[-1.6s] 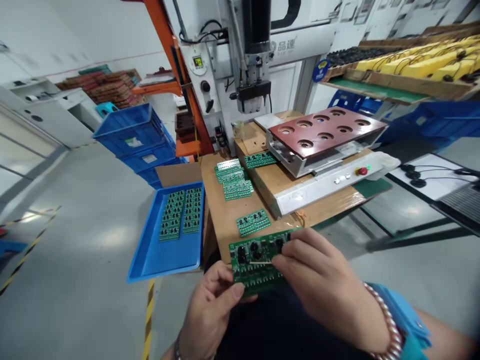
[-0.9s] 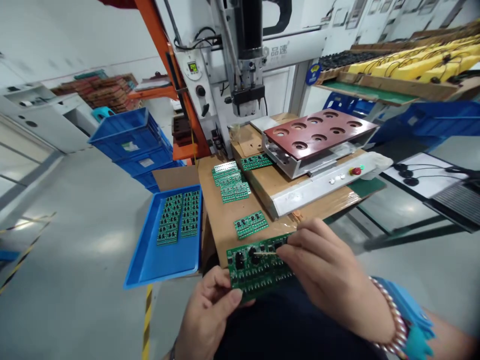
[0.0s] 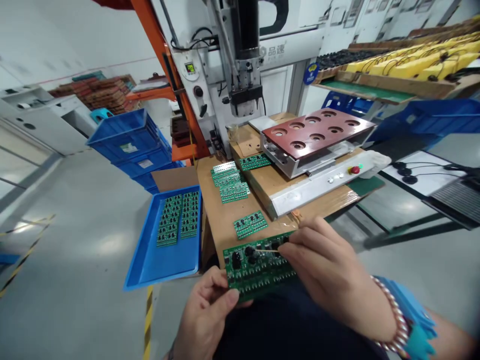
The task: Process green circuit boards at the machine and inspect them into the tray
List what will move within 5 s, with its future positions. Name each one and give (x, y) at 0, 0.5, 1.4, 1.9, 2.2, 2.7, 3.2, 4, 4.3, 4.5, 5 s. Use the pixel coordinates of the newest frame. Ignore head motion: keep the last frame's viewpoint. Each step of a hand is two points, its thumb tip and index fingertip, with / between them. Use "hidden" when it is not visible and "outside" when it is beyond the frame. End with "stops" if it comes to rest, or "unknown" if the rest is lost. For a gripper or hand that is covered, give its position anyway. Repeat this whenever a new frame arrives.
thin wooden stick: (268, 251) (263, 257) (266, 256) (267, 255) (268, 258) (263, 258) (263, 262) (267, 257) stops
right hand: (294, 256)/(278, 256) (289, 259)/(273, 261) (292, 261)/(277, 261) (292, 260)/(277, 261) (294, 260)/(279, 263) (287, 259)/(279, 267) (288, 262)/(278, 270) (292, 259)/(279, 264) (293, 259)/(280, 265) (294, 257)/(279, 260) (294, 257)/(278, 260)

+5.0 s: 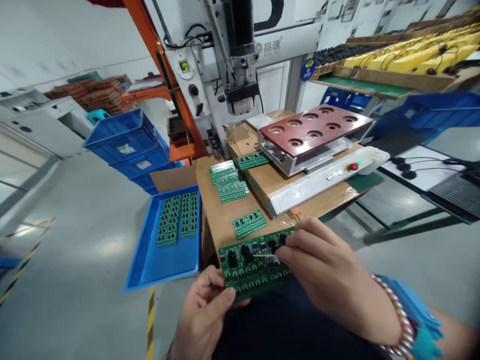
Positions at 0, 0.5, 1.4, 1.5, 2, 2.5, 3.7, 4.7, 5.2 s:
thin wooden stick: (265, 255) (268, 254) (281, 246) (281, 247) (289, 244) (286, 246) (288, 245) (290, 245) (285, 248)
right hand: (291, 257)/(275, 260) (294, 256)/(277, 259) (307, 251)/(293, 252) (308, 251)/(293, 252) (317, 249)/(300, 249) (313, 250)/(297, 253) (315, 250)/(300, 255) (318, 252)/(301, 253) (310, 250)/(296, 255)

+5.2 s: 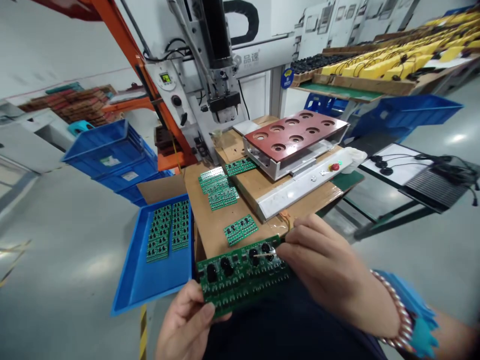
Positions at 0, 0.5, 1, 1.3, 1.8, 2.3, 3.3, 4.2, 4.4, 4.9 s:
green circuit board: (243, 276) (242, 277) (241, 276) (241, 276) (240, 274) (240, 270) (237, 268) stops
right hand: (290, 254)/(277, 260) (294, 252)/(278, 257) (299, 258)/(283, 261) (295, 259)/(279, 264) (295, 261)/(281, 267) (286, 268)/(278, 278) (284, 266)/(270, 268) (283, 268)/(271, 271) (288, 268)/(274, 271) (289, 262)/(273, 263)

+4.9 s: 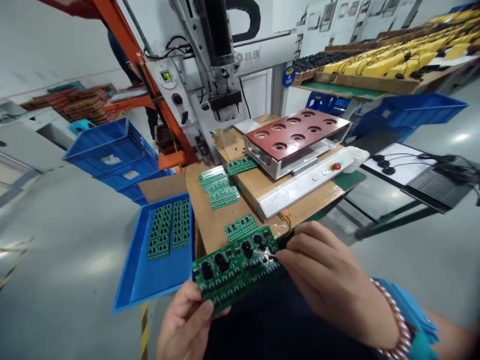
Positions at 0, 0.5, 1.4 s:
right hand: (290, 262)/(274, 263) (289, 267)/(275, 273) (289, 266)/(276, 274)

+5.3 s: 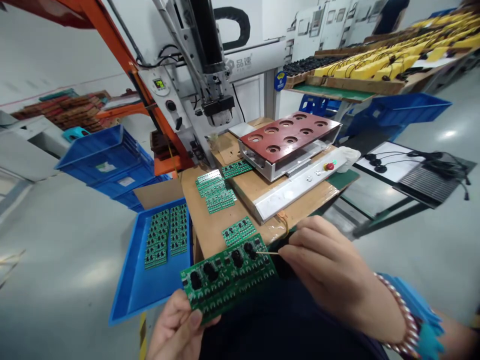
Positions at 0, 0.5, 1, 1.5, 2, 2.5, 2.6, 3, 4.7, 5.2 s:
green circuit board: hidden (228, 276) (228, 276) (229, 276) (229, 276) (226, 276) (226, 275) (227, 276) (171, 263) (180, 256)

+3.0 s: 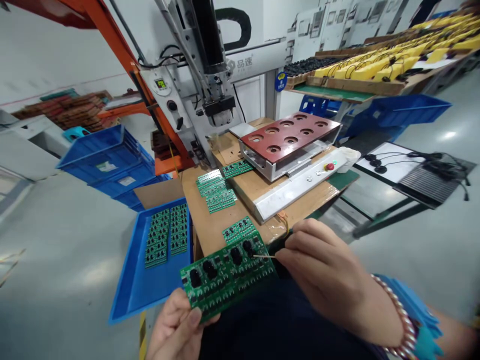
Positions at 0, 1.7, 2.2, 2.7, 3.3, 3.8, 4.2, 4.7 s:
green circuit board: (227, 275) (171, 262) (179, 256) stops
green circuit board: (239, 231) (239, 231) (239, 231) (239, 231) (239, 231) (239, 231) (227, 236) (248, 263)
thin wooden stick: (265, 256) hidden hidden (214, 217) (282, 231) (299, 242) (274, 252) (248, 262)
left hand: (199, 306)/(190, 311) (156, 265)/(159, 265) (165, 257)/(165, 259) (171, 250)/(172, 249) (231, 242)/(232, 242) unknown

